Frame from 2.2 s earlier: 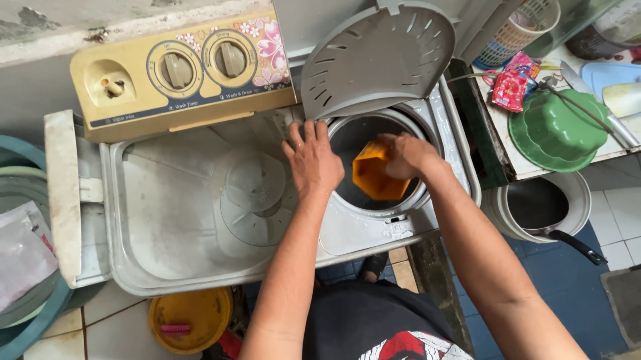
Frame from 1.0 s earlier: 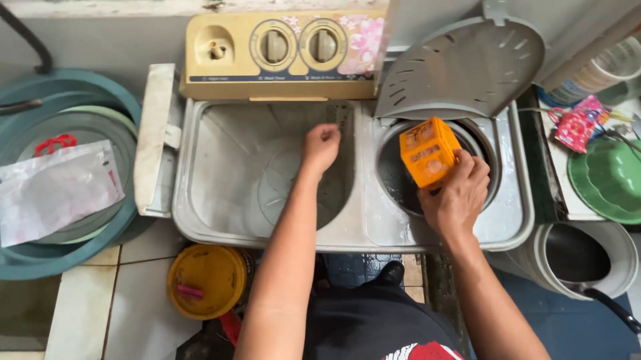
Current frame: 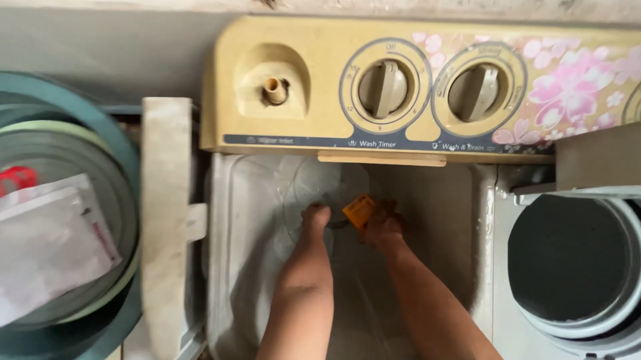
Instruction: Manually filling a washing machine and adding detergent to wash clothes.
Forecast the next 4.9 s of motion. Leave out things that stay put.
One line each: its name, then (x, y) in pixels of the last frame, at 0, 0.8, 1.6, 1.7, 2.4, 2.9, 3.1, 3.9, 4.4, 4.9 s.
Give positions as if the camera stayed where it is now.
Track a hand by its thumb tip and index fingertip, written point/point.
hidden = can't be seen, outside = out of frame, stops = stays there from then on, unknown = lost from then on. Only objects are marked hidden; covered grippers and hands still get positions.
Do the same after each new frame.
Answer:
orange hexagonal water scoop: (361, 211) (369, 211) (423, 238) (429, 247) (457, 237) outside outside (34, 359) (50, 348) outside
white perforated plastic disc: (325, 190) (329, 195) (339, 197) (343, 206) (332, 292) outside outside outside outside outside
left hand: (329, 209)/(325, 208) (302, 210)/(295, 205) (331, 233)/(320, 213) (337, 236)/(326, 217) (319, 315)/(315, 281) outside outside outside outside outside
right hand: (361, 230)/(380, 201) (361, 241)/(399, 200) (401, 280)/(459, 236) (407, 287)/(471, 239) (479, 277)/(472, 237) outside outside outside/(41, 331) (49, 359)/(69, 313) outside

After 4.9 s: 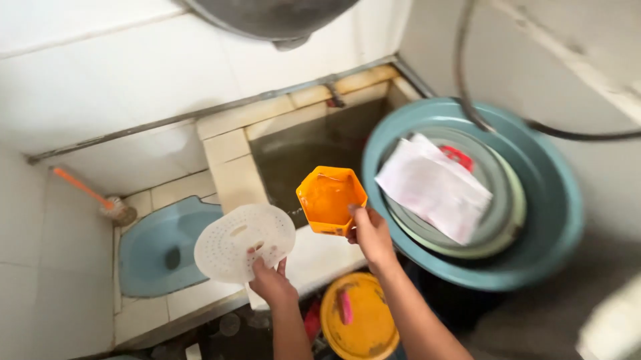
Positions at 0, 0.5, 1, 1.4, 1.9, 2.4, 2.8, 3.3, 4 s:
orange hexagonal water scoop: (332, 200) (629, 345) outside outside outside outside outside outside outside
white perforated plastic disc: (244, 242) (471, 272) outside (637, 333) (639, 339) outside (624, 336) (634, 336) outside
left hand: (259, 258)/(253, 246) (483, 298)/(481, 277) outside (614, 341)/(617, 339) (596, 330)/(596, 316) (597, 332)/(604, 332) (604, 329)/(602, 317) outside outside
right hand: (355, 205)/(348, 215) outside outside outside outside outside outside outside outside

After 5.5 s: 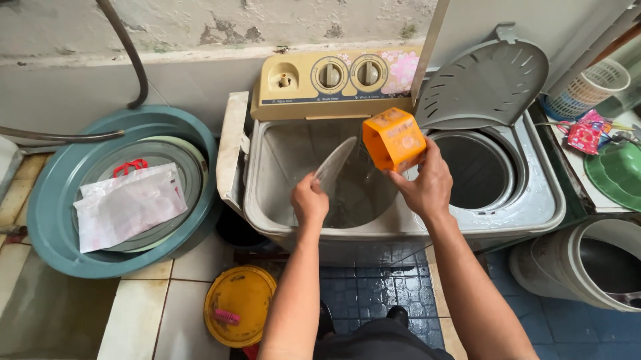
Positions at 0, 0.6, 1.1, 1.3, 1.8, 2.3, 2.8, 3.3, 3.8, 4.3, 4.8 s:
orange hexagonal water scoop: (394, 140) (471, 138) (597, 123) (579, 122) (531, 132) (560, 133) (572, 142) (575, 137) (573, 136) (574, 136) (444, 147)
white perforated plastic disc: (334, 163) (365, 137) (487, 134) (484, 151) (485, 163) (483, 186) (483, 186) hidden hidden hidden hidden
grey slotted inner spinner lid: (483, 83) (483, 83) (483, 83) (483, 83) (483, 83) (483, 83) (493, 97) (475, 159) (459, 164) (457, 170) (491, 155)
left hand: (315, 179)/(317, 170) (332, 160)/(332, 156) (440, 153)/(435, 144) (442, 165)/(438, 159) (445, 169)/(435, 146) (447, 160)/(446, 136) (478, 90)/(462, 70) (480, 199)/(462, 176) (484, 210)/(457, 174) (480, 212)/(457, 167) (423, 181)/(414, 165)
right hand: (387, 172)/(425, 137) (461, 162)/(484, 161) (599, 154)/(570, 140) (588, 147)/(563, 134) (542, 148)/(542, 151) (572, 149)/(563, 150) (598, 157)/(563, 150) (596, 153)/(565, 148) (594, 153)/(566, 146) (589, 153)/(571, 148) (468, 159)/(468, 151)

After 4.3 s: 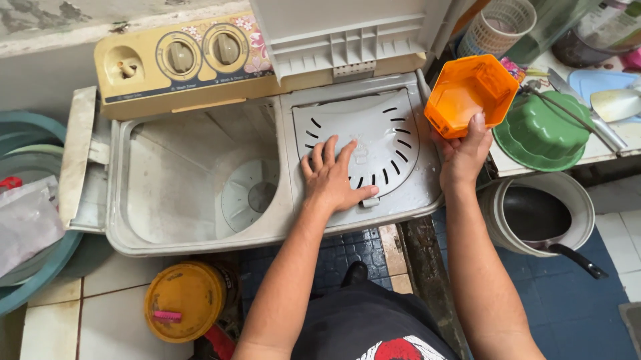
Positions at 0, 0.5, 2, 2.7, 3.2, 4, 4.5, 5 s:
orange hexagonal water scoop: (471, 95) (326, 126) (33, 340) (80, 318) (12, 351) (190, 194) (350, 131) (390, 108)
grey slotted inner spinner lid: (357, 145) (315, 128) stops
left hand: (375, 195)/(352, 143) (304, 170)/(292, 152) outside outside outside (39, 248)/(36, 243) (320, 141)/(299, 104) (345, 111)/(318, 79)
right hand: (483, 116)/(472, 108) (348, 139)/(356, 126) (42, 354)/(53, 313) (83, 321)/(98, 298) (24, 343)/(31, 345) (209, 189)/(209, 194) (371, 120)/(368, 129) (415, 95)/(406, 114)

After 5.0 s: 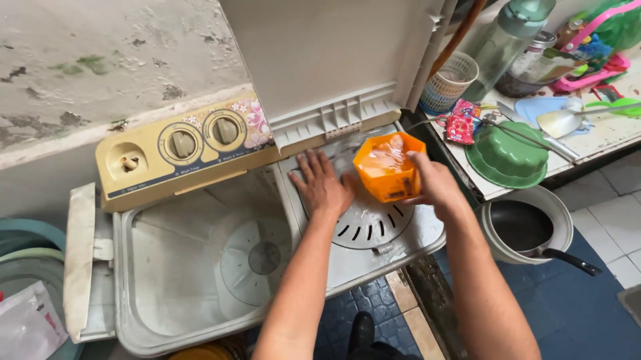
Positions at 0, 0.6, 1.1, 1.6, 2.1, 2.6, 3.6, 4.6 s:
orange hexagonal water scoop: (391, 167) (425, 200) (394, 222) (445, 227) (433, 224) (499, 240) (448, 188) (404, 116)
large grey outer spinner lid: (325, 55) (325, 55) (325, 55) (325, 55) (328, 78) (382, 180) (367, 201) (367, 201)
left hand: (347, 174)/(318, 150) (385, 202)/(371, 167) (347, 209)/(319, 180) (365, 208)/(358, 181) (264, 78)/(233, 52) (289, 208)/(287, 165) (358, 198)/(338, 162) (362, 164)/(339, 133)
right hand: (413, 154)/(405, 169) (452, 189)/(443, 201) (419, 212)/(410, 219) (475, 223)/(461, 228) (467, 218)/(451, 224) (541, 241)/(519, 241) (482, 174)/(469, 184) (425, 91)/(425, 115)

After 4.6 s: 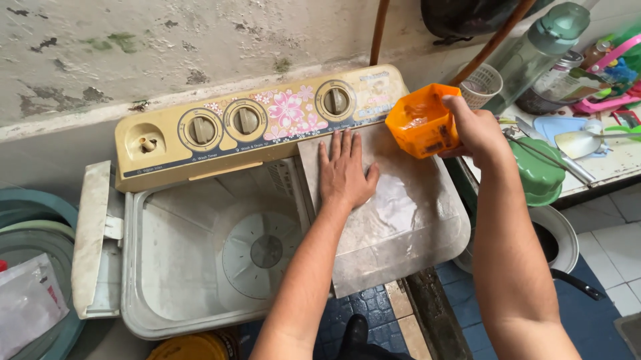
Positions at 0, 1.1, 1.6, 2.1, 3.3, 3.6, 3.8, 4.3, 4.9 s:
orange hexagonal water scoop: (424, 121) (427, 133) (405, 146) (340, 108) (216, 102) (167, 113) (183, 112) (189, 108) (349, 86)
left hand: (375, 166)/(354, 132) (374, 173)/(356, 140) (343, 183)/(316, 153) (322, 156)/(293, 124) (203, 161)/(128, 148) (202, 167)/(149, 153) (199, 170)/(156, 151) (207, 167)/(138, 140) (274, 142)/(222, 133)
right hand: (449, 98)/(444, 122) (448, 108)/(453, 133) (424, 123)/(431, 148) (347, 79)/(363, 104) (199, 76)/(244, 100) (149, 89)/(204, 114) (163, 87)/(216, 110) (169, 86)/(219, 107) (343, 64)/(378, 88)

